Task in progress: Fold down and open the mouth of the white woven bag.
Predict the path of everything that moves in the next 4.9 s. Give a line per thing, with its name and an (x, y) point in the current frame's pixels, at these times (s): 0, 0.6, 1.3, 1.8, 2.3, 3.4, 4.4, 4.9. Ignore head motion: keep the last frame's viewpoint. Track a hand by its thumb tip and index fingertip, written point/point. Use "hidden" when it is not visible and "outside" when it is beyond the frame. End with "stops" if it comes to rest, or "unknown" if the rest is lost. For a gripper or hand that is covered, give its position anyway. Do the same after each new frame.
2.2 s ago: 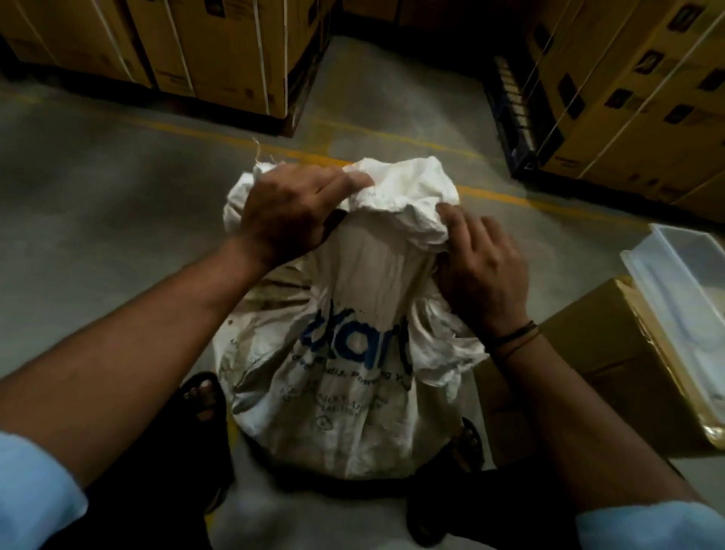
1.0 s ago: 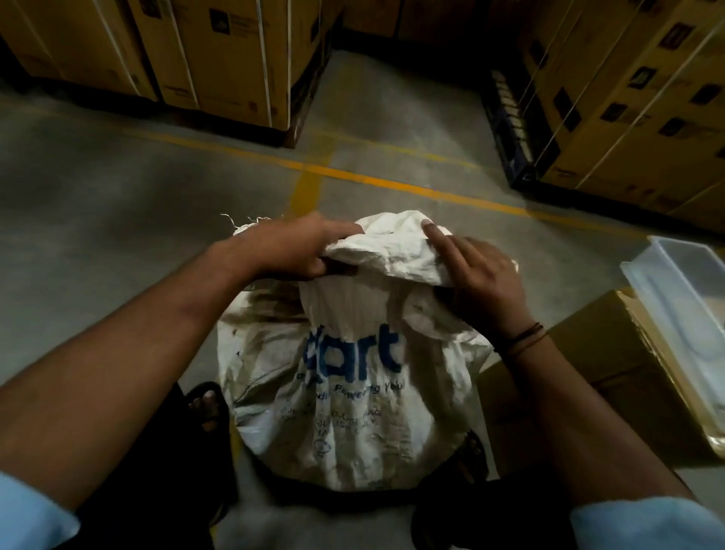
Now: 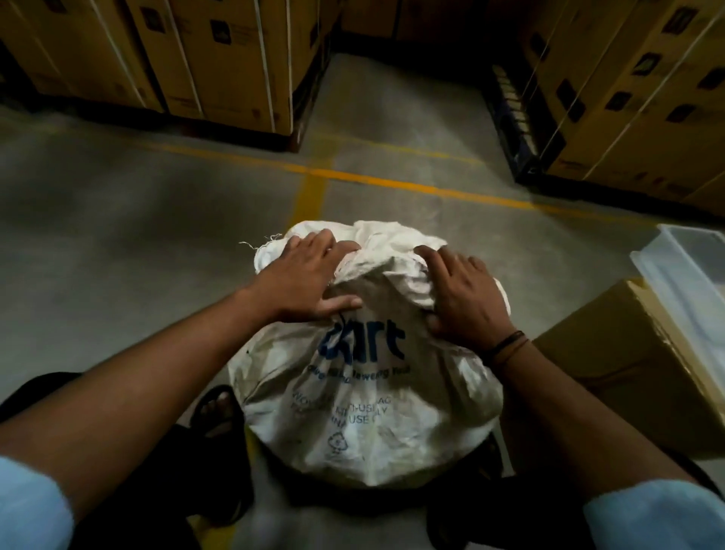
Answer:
white woven sack: (368, 352) (370, 352) (373, 347) (371, 299) (372, 337) (379, 346) (373, 342) (370, 346)
left hand: (357, 293)/(352, 251) (336, 299)/(362, 292) (394, 324)/(387, 296) (377, 223)/(374, 223) (362, 275)/(363, 278) (306, 282)/(300, 267) (364, 362)/(380, 321) (373, 304)/(401, 283)
right hand: (428, 303)/(424, 251) (413, 308)/(409, 275) (421, 368)/(407, 323) (426, 265)/(441, 249) (429, 352)/(429, 290) (483, 337)/(466, 292) (409, 306)/(400, 276) (389, 360)/(389, 293)

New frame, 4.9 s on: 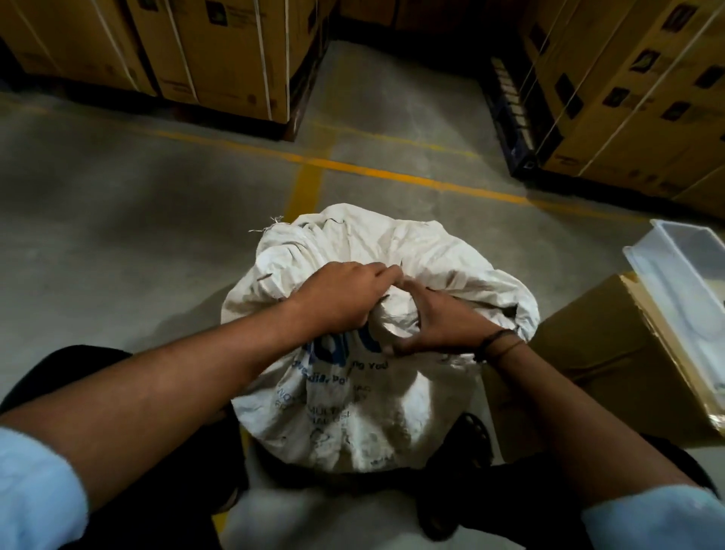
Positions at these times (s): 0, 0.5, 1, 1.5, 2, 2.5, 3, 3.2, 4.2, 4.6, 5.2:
white woven sack: (368, 335) (371, 334) (376, 335) (372, 329) (370, 337) (362, 329) (366, 342) (363, 343) (363, 350) (365, 352) (350, 345)
left hand: (372, 294)/(400, 273) (379, 340)/(386, 290) (420, 367)/(385, 331) (392, 352)/(402, 337) (414, 435)/(390, 372) (422, 306)/(392, 296) (399, 307)/(388, 275) (416, 284)/(405, 267) (376, 207)/(392, 269) (379, 292)/(343, 246) (362, 266)/(364, 260)
right hand: (387, 349)/(387, 283) (397, 333)/(393, 293) (428, 333)/(419, 319) (416, 394)/(400, 338) (449, 305)/(513, 269) (422, 276)/(432, 259) (425, 314)/(439, 240) (426, 318)/(450, 233) (385, 310)/(381, 236) (395, 288)/(394, 279) (357, 264)/(361, 233)

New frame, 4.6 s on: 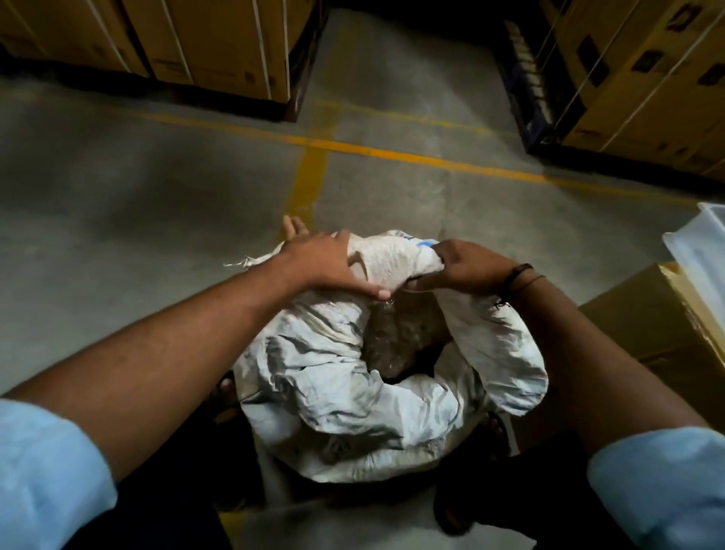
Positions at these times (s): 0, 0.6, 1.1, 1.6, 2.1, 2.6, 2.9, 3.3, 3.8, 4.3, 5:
white woven sack: (379, 357) (363, 351) (363, 347) (363, 351) (369, 348) (366, 320) (379, 342) (386, 357) (385, 349) (379, 355) (380, 365)
left hand: (394, 293)/(353, 240) (375, 266)/(377, 258) (346, 300)/(354, 258) (348, 238)/(298, 234) (351, 251)/(335, 265) (307, 207)/(306, 219) (342, 202)/(330, 236) (316, 275)/(311, 290) (277, 262)/(294, 282) (364, 426)/(396, 334) (338, 420)/(342, 393)
right hand: (411, 288)/(410, 277) (368, 261)/(372, 226) (370, 274)/(376, 264) (357, 257)/(356, 213) (345, 243)/(361, 201) (326, 362)/(318, 301) (373, 409)/(361, 338) (311, 430)/(353, 338) (376, 375)/(379, 331) (342, 420)/(362, 359) (395, 363)/(393, 328)

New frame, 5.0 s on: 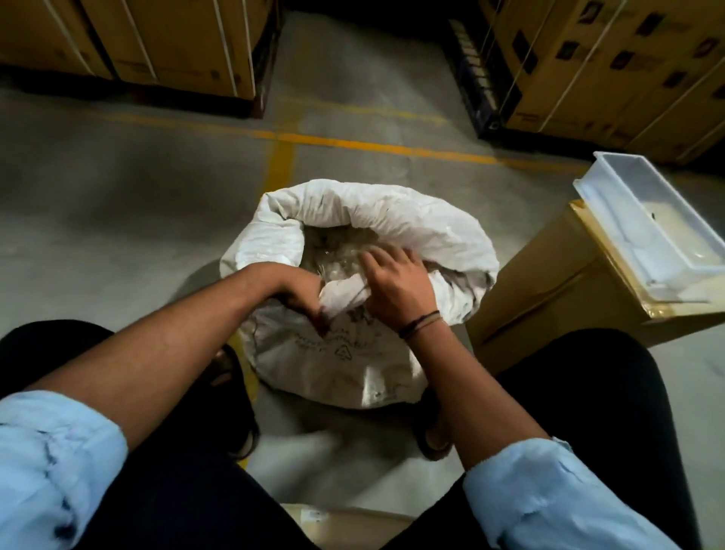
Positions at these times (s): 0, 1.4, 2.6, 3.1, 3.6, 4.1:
white woven sack: (357, 289) (352, 289) (356, 277) (367, 281) (376, 286) (370, 279)
left hand: (326, 336)/(328, 317) (353, 342)/(360, 342) (375, 216)/(366, 162) (332, 193)/(322, 196) (352, 183)/(344, 212) (335, 179)/(336, 202)
right hand: (369, 286)/(365, 260) (402, 275)/(413, 282) (402, 216)/(460, 183) (477, 244)/(462, 210) (415, 193)/(446, 157) (389, 171)/(389, 200)

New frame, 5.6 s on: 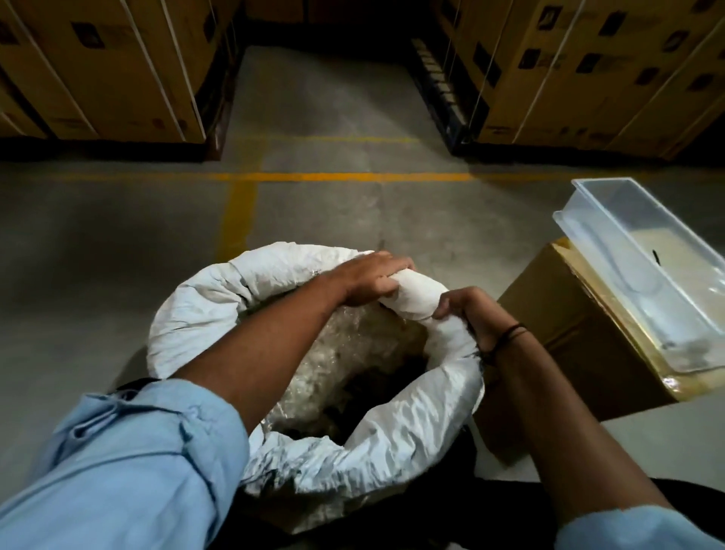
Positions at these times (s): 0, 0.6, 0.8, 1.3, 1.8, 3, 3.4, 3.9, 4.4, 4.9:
white woven sack: (323, 376) (309, 394) (305, 403) (277, 420) (258, 438) (302, 369) (272, 389) (300, 380) (312, 377) (309, 384)
left hand: (397, 288)/(405, 281) (321, 280)/(318, 262) (245, 353)/(189, 317) (255, 370)/(160, 353) (122, 321)/(169, 331) (241, 308)/(190, 296) (192, 297)/(226, 320) (187, 318)/(199, 326) (275, 307)/(254, 273) (247, 266)/(240, 293)
right hand: (436, 319)/(424, 321) (342, 351)/(350, 301) (234, 454)/(262, 402) (211, 511)/(204, 478) outside/(179, 450) (243, 312)/(225, 244) (226, 313)/(248, 309) (231, 299)/(253, 261) (264, 257)/(284, 270) (312, 282)/(350, 273)

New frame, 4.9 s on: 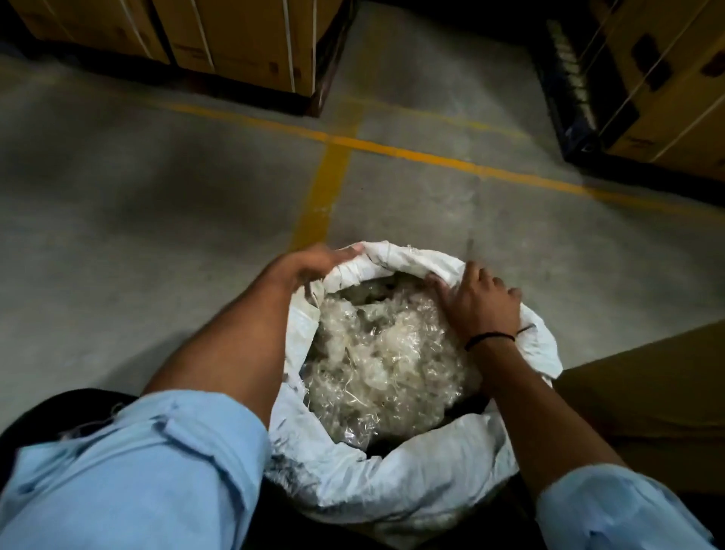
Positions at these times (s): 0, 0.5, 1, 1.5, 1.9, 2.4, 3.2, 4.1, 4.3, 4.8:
white woven sack: (402, 388) (401, 390) (387, 397) (391, 416) (411, 440) (421, 444) (419, 444) (418, 440) (417, 436) (418, 446)
left hand: (366, 245)/(344, 269) (359, 244)/(349, 269) (479, 372)/(465, 341) (463, 506)/(480, 431) (468, 444)/(454, 407) (435, 504)/(443, 405) (366, 455)/(395, 409) (310, 369)/(232, 381) (274, 371)/(283, 376) (304, 296)/(240, 264)
right hand: (431, 280)/(470, 279) (486, 268)/(485, 297) (517, 350)/(570, 356) (576, 376)/(552, 372) (496, 421)/(505, 339) (518, 450)/(536, 419) (454, 468)/(438, 395) (385, 548)/(372, 475) outside/(362, 478) (470, 479)/(476, 409)

